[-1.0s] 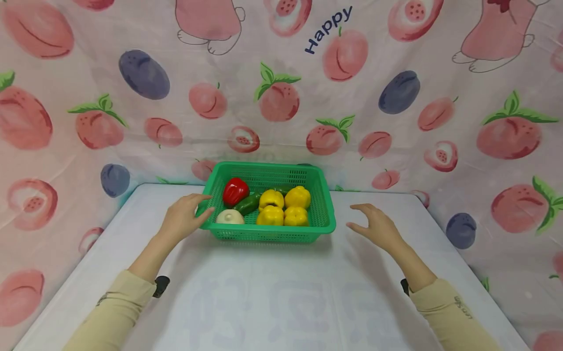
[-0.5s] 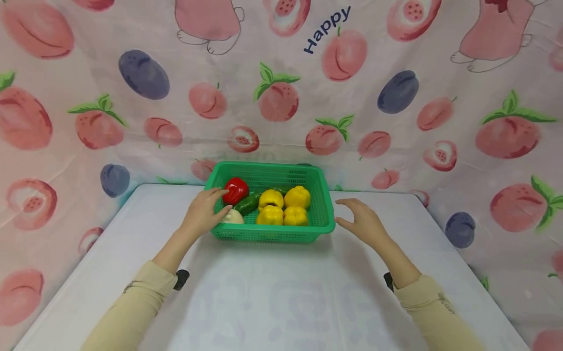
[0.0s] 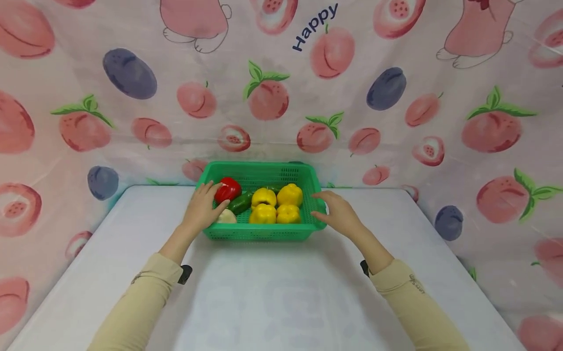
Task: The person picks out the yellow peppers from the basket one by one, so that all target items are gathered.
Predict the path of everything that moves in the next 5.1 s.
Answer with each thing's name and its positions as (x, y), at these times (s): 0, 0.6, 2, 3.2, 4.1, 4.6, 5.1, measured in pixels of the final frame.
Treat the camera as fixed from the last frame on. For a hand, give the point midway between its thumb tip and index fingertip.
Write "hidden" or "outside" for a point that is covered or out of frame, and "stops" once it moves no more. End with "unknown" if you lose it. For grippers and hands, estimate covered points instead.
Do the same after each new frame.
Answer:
yellow bell pepper: (289, 215) (289, 215) (289, 215) (286, 214) (286, 213) (286, 210) (290, 202)
right hand: (314, 205) (296, 208) (287, 212) (283, 212) (282, 213) (285, 208) (290, 200)

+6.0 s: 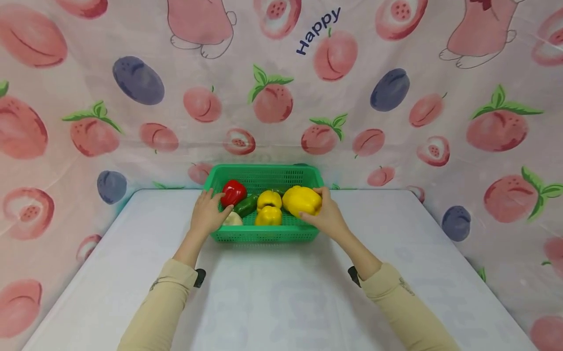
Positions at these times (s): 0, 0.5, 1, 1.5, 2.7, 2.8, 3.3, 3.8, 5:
yellow bell pepper: (304, 202) (315, 204) (327, 204) (343, 202) (348, 195) (347, 195) (342, 196) (340, 195) (339, 203)
right hand: (308, 201) (317, 198) (330, 198) (347, 196) (351, 190) (350, 190) (344, 191) (344, 190) (341, 197)

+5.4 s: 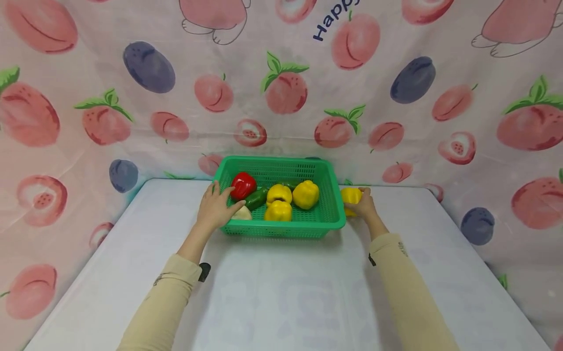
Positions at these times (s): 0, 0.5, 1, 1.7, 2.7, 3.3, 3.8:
right hand: (352, 195) (354, 194) (356, 190) (354, 184) (333, 173) (312, 174) (300, 177)

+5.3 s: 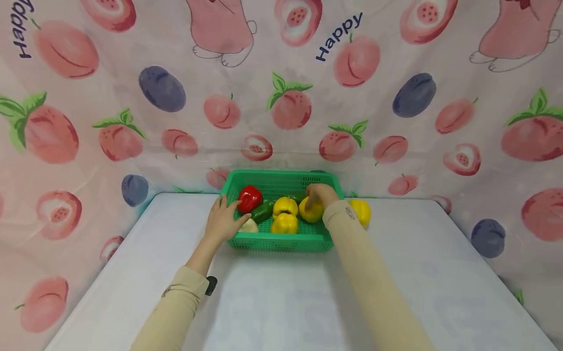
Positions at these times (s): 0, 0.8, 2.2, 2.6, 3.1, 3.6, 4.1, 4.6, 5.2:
yellow bell pepper: (311, 210) (314, 204) (316, 189) (321, 191) (332, 191) (343, 194) (354, 197) (365, 199) (378, 202)
right hand: (308, 202) (314, 200) (319, 184) (325, 189) (334, 190) (346, 190) (357, 193) (368, 195) (379, 199)

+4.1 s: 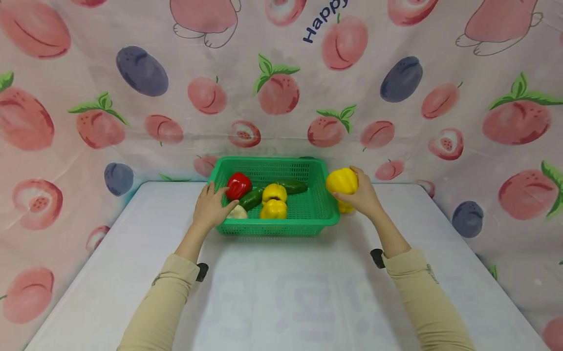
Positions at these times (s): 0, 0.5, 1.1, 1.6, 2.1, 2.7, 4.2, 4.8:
yellow bell pepper: (342, 183) (352, 185) (365, 188) (370, 189) (371, 190) (370, 194) (370, 202) (370, 202)
right hand: (345, 179) (355, 182) (367, 185) (372, 186) (372, 187) (374, 191) stops

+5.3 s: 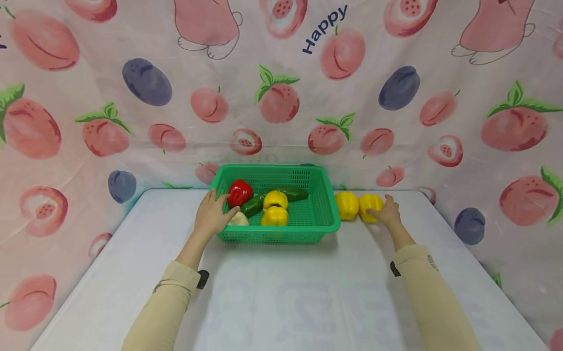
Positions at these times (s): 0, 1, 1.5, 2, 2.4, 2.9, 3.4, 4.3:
right hand: (379, 203) (368, 192) (340, 183) (306, 190) (292, 196) (278, 203) (272, 212) (269, 217)

